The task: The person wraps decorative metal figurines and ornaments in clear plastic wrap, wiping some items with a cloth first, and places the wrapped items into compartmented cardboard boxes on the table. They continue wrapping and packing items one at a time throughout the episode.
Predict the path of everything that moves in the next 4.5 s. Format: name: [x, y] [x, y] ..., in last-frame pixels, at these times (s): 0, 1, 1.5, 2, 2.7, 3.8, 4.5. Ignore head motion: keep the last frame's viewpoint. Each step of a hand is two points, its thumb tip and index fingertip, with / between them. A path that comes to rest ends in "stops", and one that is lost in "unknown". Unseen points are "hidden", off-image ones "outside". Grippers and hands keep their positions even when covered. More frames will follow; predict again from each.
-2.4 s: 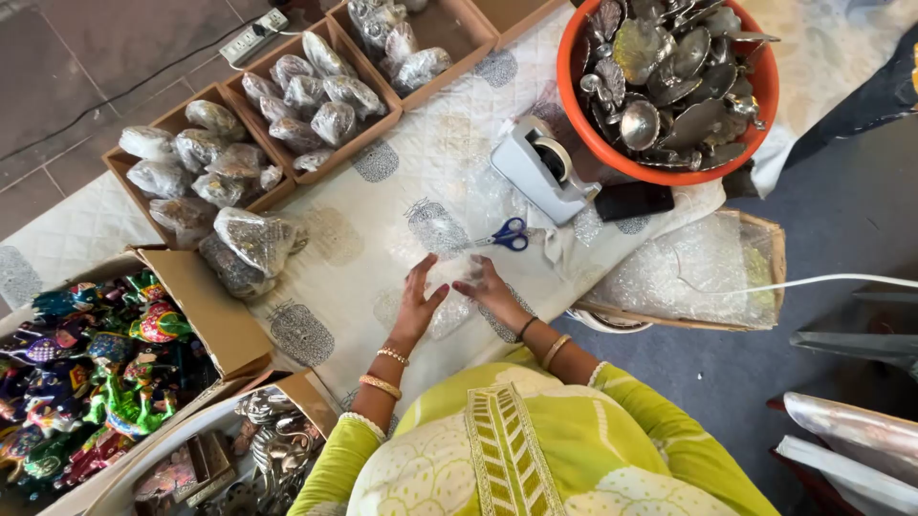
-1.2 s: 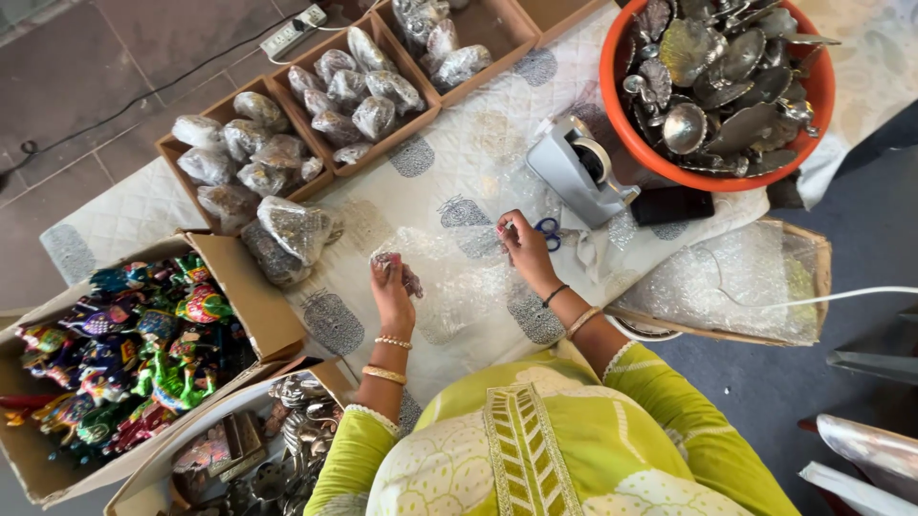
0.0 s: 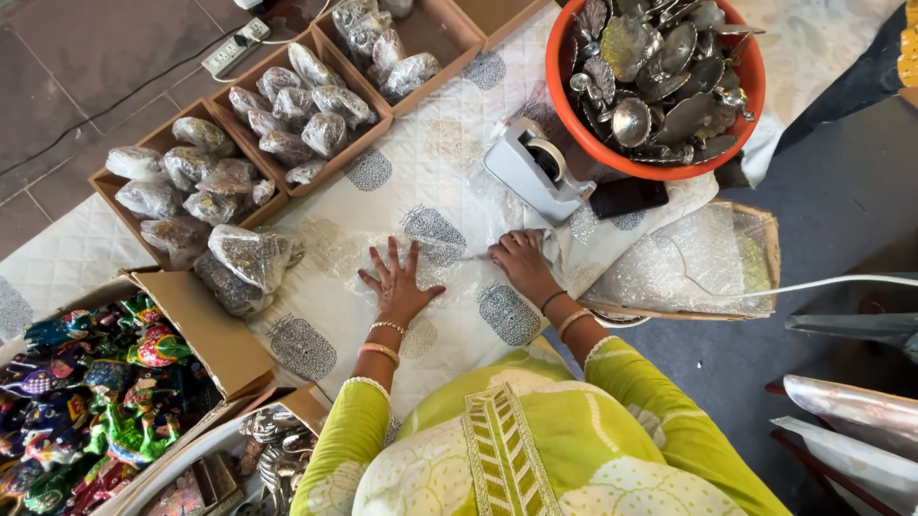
clear bubble wrap sheet: [423, 265] [399, 251] [384, 258] [381, 260] stops
left hand: [446, 293]/[415, 242] [429, 287]/[398, 281] [394, 305]/[393, 310] [410, 335]/[400, 308] [429, 338]/[422, 301] [428, 346]/[414, 308] [425, 343]/[414, 307]
right hand: [491, 260]/[489, 250] [433, 285]/[404, 236] [426, 297]/[422, 254] [429, 291]/[418, 257] [445, 295]/[412, 257] [457, 283]/[423, 266] [455, 306]/[422, 296]

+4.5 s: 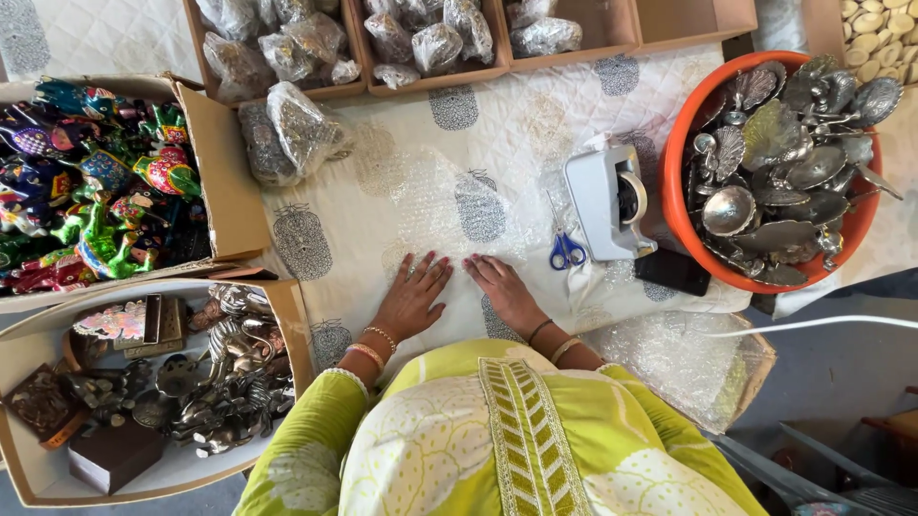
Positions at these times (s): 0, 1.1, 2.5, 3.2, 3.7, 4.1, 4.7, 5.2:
left hand: [442, 306]/[448, 268] [432, 311]/[436, 277] [465, 261]/[455, 212] [466, 278]/[460, 236] [318, 335]/[327, 325] [162, 395]/[154, 397] [150, 380]/[140, 367] [120, 374]/[119, 372]
right hand: [490, 288]/[465, 262] [512, 293]/[492, 269] [463, 252]/[466, 212] [476, 224]/[471, 197] [460, 240]/[463, 188] stops

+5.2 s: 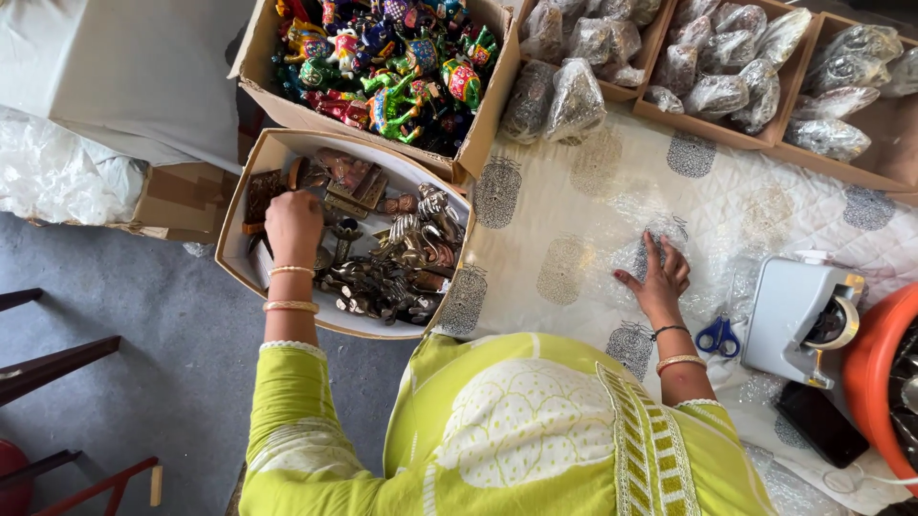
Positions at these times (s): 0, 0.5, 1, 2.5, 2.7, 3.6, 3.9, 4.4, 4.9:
ridged metal animal figurine: [403, 231] [409, 226] [403, 225] [638, 264] [644, 259] [657, 251] stops
white wiping cloth: [724, 377] [724, 377] [724, 377] [724, 377] [724, 377] [724, 377] [724, 377] [736, 375] [727, 348]
left hand: [314, 202]/[313, 201] [422, 244]/[400, 203] [414, 238]/[398, 212] [639, 249]/[625, 233] [630, 251]/[623, 227] [716, 336]/[744, 341] [732, 336]/[745, 328] [730, 349]/[741, 343] [720, 306]/[728, 306]
right hand: [611, 275]/[645, 235] [610, 274]/[643, 234] [604, 277]/[640, 241] [684, 281]/[698, 260] [724, 328]/[730, 314] [777, 364]/[825, 385] [779, 364]/[820, 374] [789, 362]/[838, 370] [777, 356]/[819, 361]

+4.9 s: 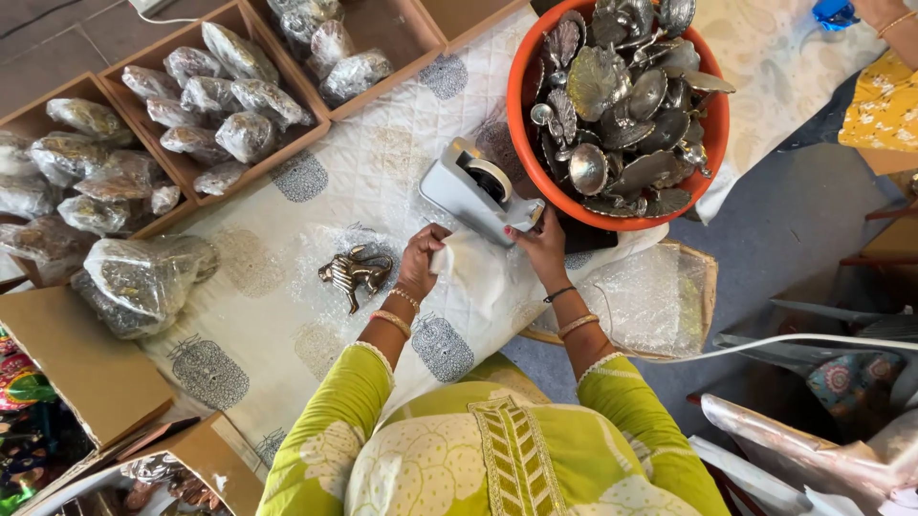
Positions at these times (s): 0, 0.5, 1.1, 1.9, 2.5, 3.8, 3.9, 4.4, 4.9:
ridged metal animal figurine: [354, 272] [354, 272] [354, 272] [354, 272] [354, 272] [372, 281] [370, 278] [378, 278] [364, 293]
grey tape dispenser: [478, 192] [476, 196] [481, 192] [484, 197] [489, 204] [502, 202] stops
white wiping cloth: [472, 272] [468, 273] [456, 295] [438, 353] [440, 342] [438, 301] [401, 299] [408, 333] [335, 289]
left hand: [440, 248]/[444, 241] [449, 286]/[440, 285] [426, 339]/[412, 335] [447, 307]/[462, 259] [455, 268]/[472, 230] [364, 300]/[334, 270] [381, 302]/[339, 265] [384, 308]/[348, 267] [386, 305]/[349, 271]
right hand: [506, 230]/[528, 201] [506, 230]/[528, 201] [510, 233]/[532, 201] [505, 236]/[533, 204] [512, 246]/[542, 215] [438, 267]/[442, 255] [394, 272]/[387, 253] [419, 321]/[394, 315] [352, 284]/[331, 261]

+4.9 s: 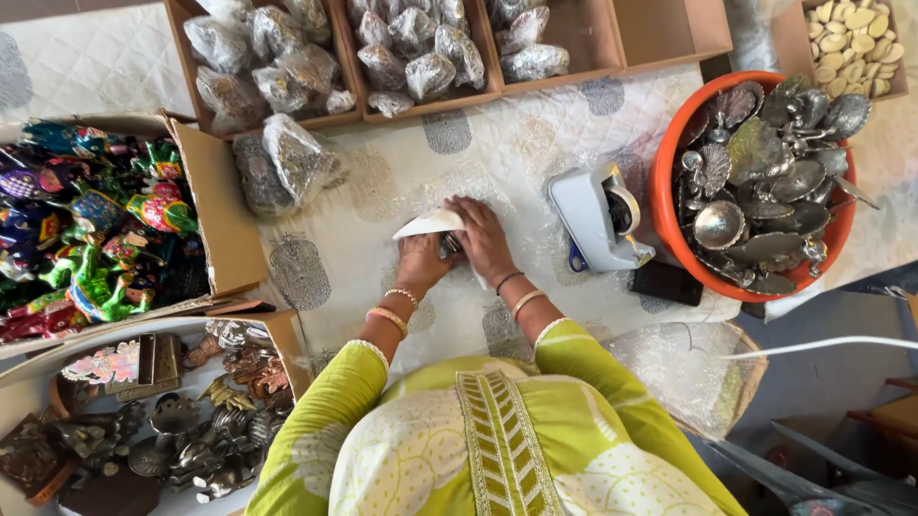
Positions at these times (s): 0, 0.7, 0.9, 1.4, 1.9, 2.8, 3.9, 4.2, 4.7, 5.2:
ridged metal animal figurine: [450, 242] [469, 230] [479, 233] [490, 232] [492, 235] [499, 222] [499, 222] [499, 222] [476, 238] [482, 235]
grey tape dispenser: [597, 218] [597, 218] [597, 218] [597, 218] [597, 218] [594, 204] [612, 189] [626, 196] stops
white wiping cloth: [438, 225] [466, 259] [472, 265] [613, 287] [669, 259] hidden [648, 269] stops
left hand: [464, 261]/[443, 217] [459, 262]/[451, 213] [459, 262]/[454, 212] [472, 254]/[459, 205] [469, 254]/[456, 204] [550, 264]/[567, 244] [559, 242]/[577, 222] [482, 273]/[496, 256] [447, 298]/[447, 284] [448, 313]/[448, 292]
right hand: [454, 227]/[446, 199] [476, 261]/[471, 243] [481, 279]/[476, 265] [609, 316]/[614, 306] [666, 258]/[675, 248] [610, 240]/[646, 231] [608, 225]/[653, 220] [633, 250]/[679, 246] [465, 265]/[483, 211] [479, 254]/[488, 219]

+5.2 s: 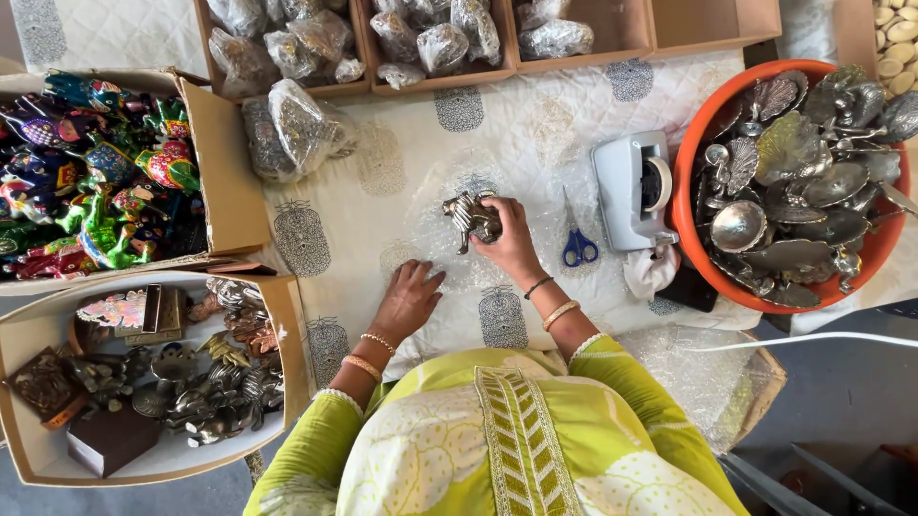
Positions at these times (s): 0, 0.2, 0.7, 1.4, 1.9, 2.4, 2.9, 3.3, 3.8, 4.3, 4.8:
clear bubble wrap sheet: [462, 222] [462, 222] [462, 222] [476, 225] [474, 218] [466, 218] [474, 231] [472, 232] [481, 230] stops
left hand: [439, 296]/[441, 275] [439, 294]/[440, 276] [414, 225]/[397, 198] [459, 226]/[463, 219] [465, 252]/[473, 222] [463, 256]/[472, 222] [473, 258]/[473, 229] [447, 218]/[461, 203] [466, 227]/[477, 213] stops
right hand: [474, 238]/[485, 202] [472, 243]/[483, 208] [470, 250]/[472, 212] [474, 254]/[479, 208] [487, 210]/[489, 184] [468, 200]/[465, 192] [483, 233]/[477, 212] [470, 248]/[474, 212] [456, 304]/[463, 266] [471, 264]/[468, 257] [493, 225]/[488, 218]

